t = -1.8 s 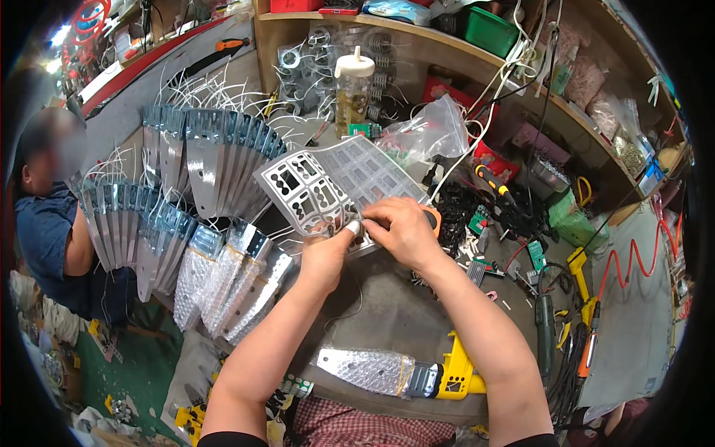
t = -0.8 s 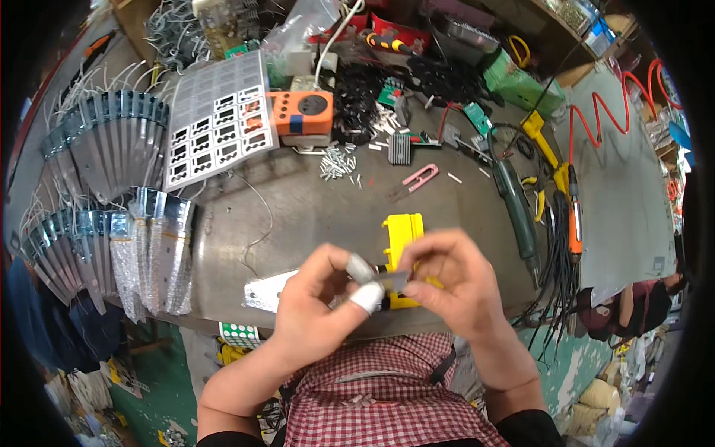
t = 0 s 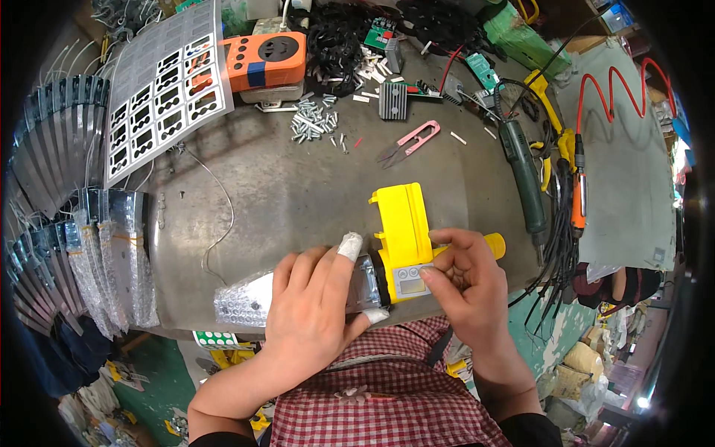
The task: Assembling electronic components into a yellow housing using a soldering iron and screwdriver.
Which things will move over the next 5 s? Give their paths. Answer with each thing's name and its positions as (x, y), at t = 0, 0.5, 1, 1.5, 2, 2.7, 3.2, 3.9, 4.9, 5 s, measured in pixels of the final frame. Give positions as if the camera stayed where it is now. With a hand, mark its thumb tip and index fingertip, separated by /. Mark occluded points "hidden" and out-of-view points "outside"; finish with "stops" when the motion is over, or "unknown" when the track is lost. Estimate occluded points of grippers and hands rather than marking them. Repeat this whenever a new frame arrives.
yellow housing with metal blade: (385, 276) (384, 271) (386, 278) (363, 265) (383, 261) (375, 265) (398, 267) (385, 260) (380, 257) (368, 258)
green circuit board with heatsink: (481, 70) (481, 70) (481, 70) (481, 70) (481, 70) (481, 70) (522, 51) hidden hidden hidden
left hand: (363, 318)/(350, 240) (356, 325)/(384, 290) (342, 321)/(363, 276) (314, 325)/(325, 286) (364, 317)/(386, 292) (376, 308)/(380, 259) (399, 288)/(404, 201) (344, 261)/(374, 227) (378, 289)/(388, 269) (360, 310)/(377, 287)
right hand: (424, 274)/(433, 236) (420, 278)/(427, 242) (460, 262)/(471, 237) (434, 278)/(446, 266) (401, 225)/(405, 217) (458, 110)/(461, 100) (504, 49)/(516, 30) (440, 257)/(442, 223) (445, 254)/(452, 252) (436, 260)/(440, 254)

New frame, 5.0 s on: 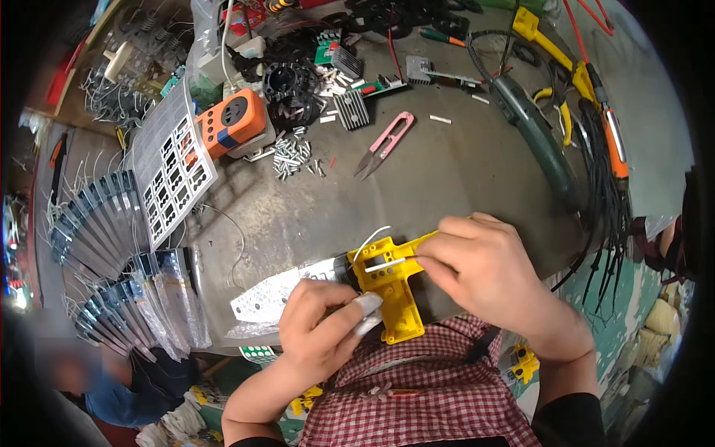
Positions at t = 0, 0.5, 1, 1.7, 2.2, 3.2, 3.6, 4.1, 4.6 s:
yellow housing with metal blade: (363, 270) (359, 279) (352, 278) (351, 276) (349, 276) (347, 278) (343, 277) (344, 274) (338, 274)
green circuit board with heatsink: hidden (472, 261) (467, 263) (464, 268) (466, 269) (468, 269) (468, 269) (466, 269) (455, 274)
left hand: (364, 320)/(368, 299) (350, 321)/(332, 263) (349, 317)/(317, 264) (353, 316)/(298, 261) (353, 320)/(318, 264) (355, 320)/(281, 258) (353, 318)/(273, 261) (353, 316)/(248, 274) (354, 314)/(255, 271)
right hand: (431, 262)/(434, 256) (391, 291)/(383, 277) (381, 297)/(379, 288) (382, 302)/(382, 295) (383, 299)/(379, 289) (380, 292)/(375, 285) (378, 292)/(373, 288) (378, 293)/(377, 290) (369, 301)/(368, 295)

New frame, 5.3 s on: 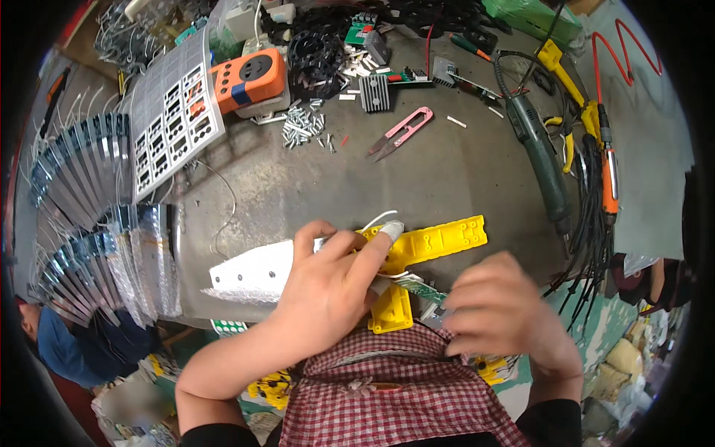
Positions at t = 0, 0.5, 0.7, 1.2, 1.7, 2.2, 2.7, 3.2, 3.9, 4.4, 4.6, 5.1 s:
yellow housing with metal blade: (369, 255) (375, 254) (373, 253) (350, 255) (353, 246) (360, 237) stops
green circuit board with heatsink: (425, 293) (418, 267) (399, 253) (387, 241) (386, 229) (364, 228) stops
black and yellow soldering iron: hidden hidden hidden hidden outside outside outside (511, 46) (458, 178) stops
thin solder wire: (232, 199) (232, 199) (232, 199) (232, 199) (236, 174) (244, 138) (247, 187) (249, 198) (253, 180) (256, 179) (255, 177) (259, 191)
left hand: (369, 285)/(388, 231) (368, 266)/(376, 227) (366, 261)/(375, 213) (357, 252)/(360, 235) (206, 258)/(217, 233) (319, 238)/(325, 210) (334, 262)/(332, 246) (331, 276)/(326, 257) (334, 271)/(346, 249) (337, 272)/(351, 251) (339, 269)/(348, 249) (345, 245)/(355, 230)
right hand: (454, 337)/(444, 315) (431, 338)/(411, 316) (384, 328)/(374, 294) (388, 314)/(370, 281) (399, 293)/(374, 266) (356, 247)/(350, 207) outside (576, 33)/(547, 25) (498, 139)/(483, 135) (493, 139)/(482, 136) (490, 139)/(480, 135) (486, 143)/(483, 141)

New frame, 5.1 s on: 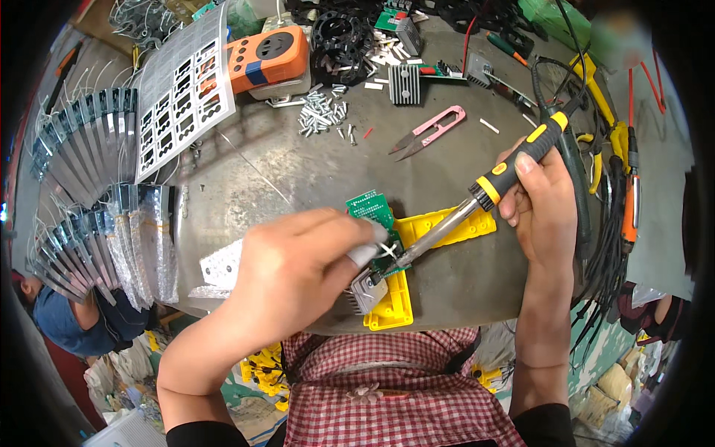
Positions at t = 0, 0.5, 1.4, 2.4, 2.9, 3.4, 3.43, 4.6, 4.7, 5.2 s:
black and yellow soldering iron: (488, 190) (490, 187) (490, 191) (504, 178) stops
thin solder wire: (266, 182) (265, 169) (266, 171) (276, 178) (284, 179) (285, 178) (285, 178) hidden hidden hidden
left hand: (355, 249)/(368, 234) (339, 257)/(366, 238) (349, 261)/(376, 252) (358, 274)/(367, 258) (356, 277)/(371, 260) (353, 276)/(368, 259) (353, 276)/(368, 259) (322, 242)/(350, 226) (328, 249)/(359, 233) (325, 245)/(365, 234)
right hand: (518, 153)/(513, 150) (528, 147)/(513, 143) (529, 150)/(512, 150) (535, 144)/(527, 145) (531, 144)/(525, 147) stops

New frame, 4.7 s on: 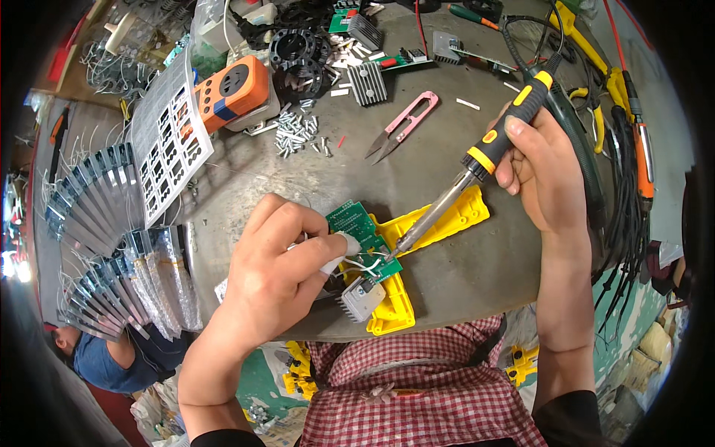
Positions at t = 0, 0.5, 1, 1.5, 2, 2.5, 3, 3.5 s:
black and yellow soldering iron: (480, 162) (477, 162) (480, 163) (479, 162) (478, 164) (475, 164) (473, 165) (519, 76)
left hand: (321, 264)/(343, 246) (316, 261)/(350, 246) (316, 252)/(318, 231) (353, 268)/(360, 254) (351, 271)/(367, 252) (354, 278)/(371, 255) stops

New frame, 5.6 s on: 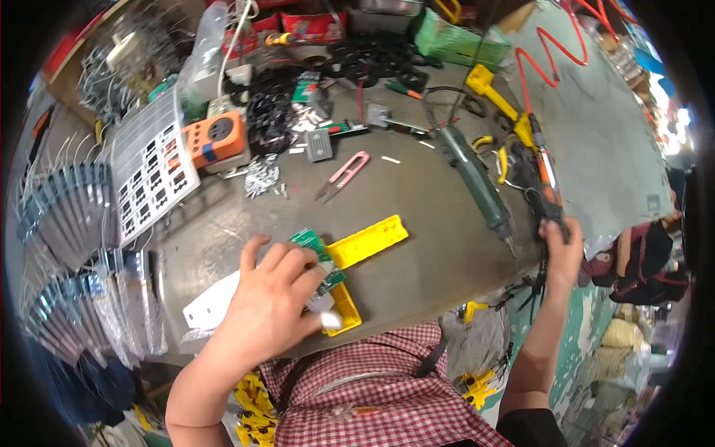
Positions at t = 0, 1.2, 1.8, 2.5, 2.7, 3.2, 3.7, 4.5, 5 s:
black and yellow soldering iron: (277, 39) (277, 39) (369, 48) (395, 204) stops
thin solder wire: (227, 231) hidden (200, 225) (205, 225) (206, 226) (207, 225) (208, 227) stops
black power cord: (550, 215) (352, 183) (345, 188) (350, 195) stops
left hand: (310, 306)/(320, 279) (257, 200)/(281, 182) (284, 265)/(289, 249) (283, 279)/(291, 259) (283, 276)/(285, 259) (288, 275)/(291, 258) stops
right hand: (549, 224)/(553, 222) (337, 103)/(346, 69) (401, 32)/(391, 44) (420, 157)/(407, 166) (426, 160)/(410, 165) (428, 167)/(414, 166) (426, 164)/(412, 168) stops

